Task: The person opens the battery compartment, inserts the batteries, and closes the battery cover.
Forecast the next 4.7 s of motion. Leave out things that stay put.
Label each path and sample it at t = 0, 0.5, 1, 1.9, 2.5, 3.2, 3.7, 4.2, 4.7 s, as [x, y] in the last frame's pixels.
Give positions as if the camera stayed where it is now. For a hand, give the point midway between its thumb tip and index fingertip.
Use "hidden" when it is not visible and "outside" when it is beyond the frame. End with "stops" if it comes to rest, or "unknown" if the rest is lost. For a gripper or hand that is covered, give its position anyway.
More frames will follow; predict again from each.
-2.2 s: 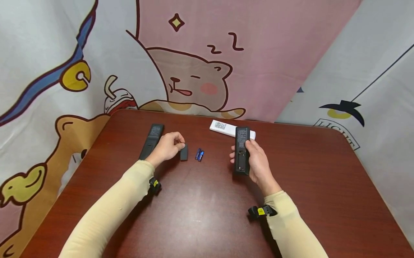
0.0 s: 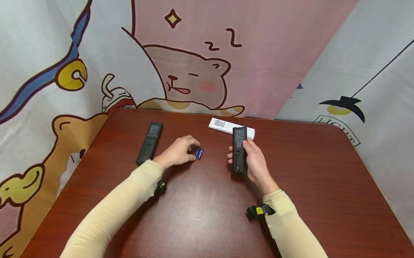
black remote control: [240, 150] [240, 151] [239, 152] [236, 152] [234, 153] [233, 153] stops
blue battery: [197, 153] [197, 153] [197, 153] [197, 151] [202, 152] [214, 156] [222, 160] [225, 163] [228, 166]
left hand: [202, 152] [203, 154] [203, 154] [202, 152] [208, 153] [220, 156] [228, 160] [231, 163] [234, 166]
right hand: [246, 138] [245, 139] [245, 139] [243, 140] [240, 141] [239, 141] stops

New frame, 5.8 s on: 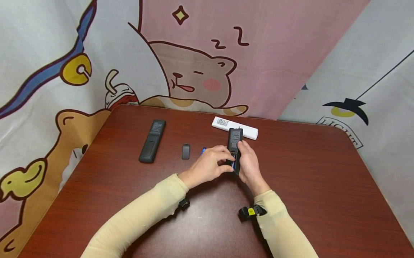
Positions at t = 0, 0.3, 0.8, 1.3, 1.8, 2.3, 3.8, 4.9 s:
left hand: [240, 165] [240, 165] [239, 164] [239, 164] [239, 165] [230, 159] [212, 151] [209, 150]

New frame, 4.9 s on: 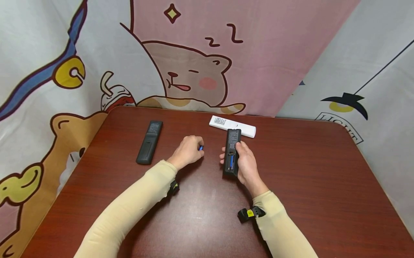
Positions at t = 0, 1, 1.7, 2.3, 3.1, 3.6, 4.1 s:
blue battery: [201, 148] [209, 143] [214, 145] [221, 149] [225, 156] [225, 159] [225, 160]
left hand: [206, 150] [215, 143] [221, 145] [227, 149] [231, 154] stops

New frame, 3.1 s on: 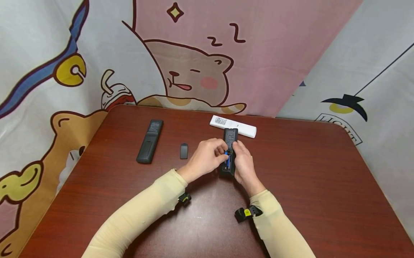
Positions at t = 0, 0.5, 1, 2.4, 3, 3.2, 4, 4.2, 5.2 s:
left hand: [233, 154] [233, 155] [234, 154] [236, 156] [237, 157] [236, 158] [226, 159] [222, 157] [197, 147]

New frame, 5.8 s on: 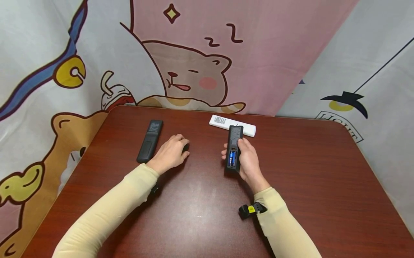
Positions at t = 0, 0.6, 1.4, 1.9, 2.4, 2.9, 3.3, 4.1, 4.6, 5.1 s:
black remote control: [234, 149] [232, 149] [229, 151] stops
black battery cover: [186, 148] [186, 151] [191, 152] [200, 151] [210, 151] [220, 155] [223, 158] [223, 161] [224, 162] [227, 162]
left hand: [193, 147] [193, 147] [200, 145] [209, 144] [218, 145] [229, 148] [231, 150] [232, 153] [233, 155] [234, 157]
right hand: [240, 138] [239, 138] [236, 139] stops

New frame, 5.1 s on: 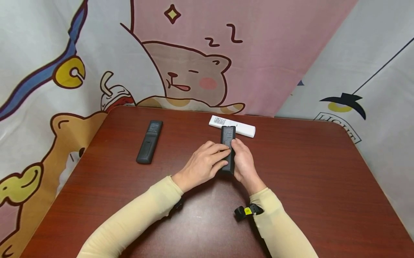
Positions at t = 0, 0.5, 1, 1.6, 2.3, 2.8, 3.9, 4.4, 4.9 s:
black remote control: [228, 150] [228, 151] [230, 153] [239, 153] [258, 155] [264, 156] [273, 160] stops
black battery cover: [227, 163] [227, 163] [229, 163] [239, 164] [258, 165] [265, 166] [277, 169] stops
left hand: [234, 157] [233, 159] [227, 155] [218, 147] [209, 143] [205, 141] [214, 133] [217, 129] [217, 125]
right hand: [234, 138] [234, 139] [234, 141] [245, 141] [264, 143] [270, 146] [282, 151] stops

